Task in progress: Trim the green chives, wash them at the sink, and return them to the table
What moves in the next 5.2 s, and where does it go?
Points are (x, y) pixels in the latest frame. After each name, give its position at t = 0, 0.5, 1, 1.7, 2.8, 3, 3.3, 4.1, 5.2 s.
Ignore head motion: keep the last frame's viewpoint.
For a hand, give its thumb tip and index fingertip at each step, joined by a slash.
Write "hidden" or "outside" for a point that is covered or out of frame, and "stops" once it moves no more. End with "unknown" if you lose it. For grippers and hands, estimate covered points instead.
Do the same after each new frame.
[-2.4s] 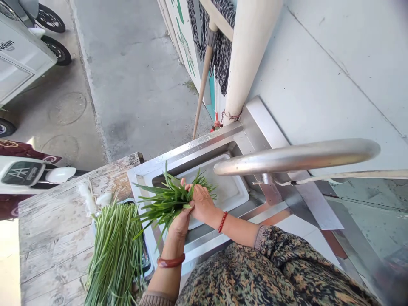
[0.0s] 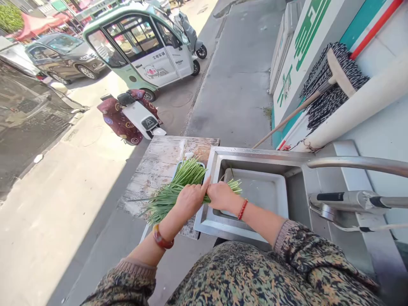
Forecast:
bunch of green chives: (194, 194) (180, 185) stops
small loose chive piece: hidden (231, 171) (231, 171) (231, 169) (217, 181) hidden hidden hidden hidden
left hand: (205, 199)/(211, 183) (183, 185)/(174, 178) (188, 187)/(176, 173) (186, 181)/(173, 169) (214, 174)/(214, 176) (193, 172)/(193, 169) (193, 182)/(181, 170) (204, 181)/(200, 171) (233, 199)/(226, 192)
right hand: (208, 200)/(207, 193) (228, 184)/(228, 169) (251, 193)/(253, 183) (228, 173)/(228, 167) (232, 201)/(228, 194) (266, 200)/(267, 191) (281, 206)/(285, 201) (283, 202)/(285, 199) (239, 187)/(241, 180)

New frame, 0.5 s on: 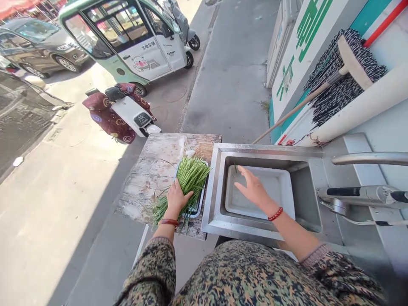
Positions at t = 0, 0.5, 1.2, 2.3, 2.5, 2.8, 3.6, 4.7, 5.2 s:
small loose chive piece: (236, 169) (236, 169) (236, 167) (227, 181) hidden hidden hidden hidden hidden
left hand: (187, 186)/(177, 178) (192, 187)/(178, 173) (191, 182)/(176, 170) (222, 173)/(221, 175) (200, 172)/(198, 168) (198, 182)/(183, 169) (211, 181)/(205, 170) (238, 197)/(230, 190) (239, 197)/(240, 193)
right hand: (237, 183)/(237, 167) (258, 191)/(260, 180) (232, 171)/(232, 164) (243, 201)/(238, 194) (274, 197)/(274, 188) (286, 201)/(289, 197) (289, 198)/(290, 195) (242, 185)/(244, 177) (274, 204)/(272, 206)

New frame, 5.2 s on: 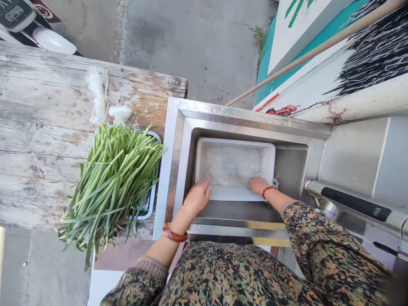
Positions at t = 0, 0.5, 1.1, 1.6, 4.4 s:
left hand: (209, 186)/(210, 179) (202, 180)/(201, 170) (203, 179)/(200, 177) (211, 177)/(204, 185) (209, 178)/(208, 168)

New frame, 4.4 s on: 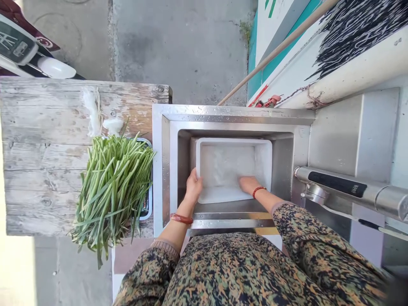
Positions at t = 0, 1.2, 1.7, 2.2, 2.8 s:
left hand: (203, 178)/(201, 168) (195, 172)/(194, 167) (211, 196)/(213, 186) (210, 197)/(207, 197) (214, 167)/(209, 164)
right hand: (235, 186)/(232, 188) (228, 148)/(225, 135) (240, 196)/(240, 189) unknown

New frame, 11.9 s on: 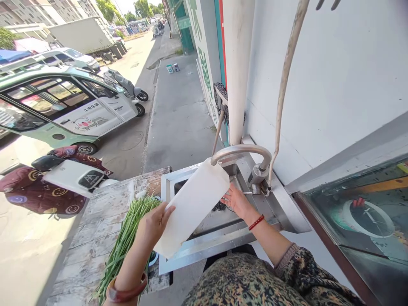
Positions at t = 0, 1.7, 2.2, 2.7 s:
white rectangular plastic tub: (193, 207) (196, 198) (200, 200) (178, 190)
left hand: (174, 208)/(167, 217) (190, 217)/(185, 208) (190, 219)/(184, 206) (169, 213)/(159, 205)
right hand: (233, 183)/(225, 181) (239, 200)/(243, 192) (194, 177)/(192, 167) (230, 194)/(228, 191)

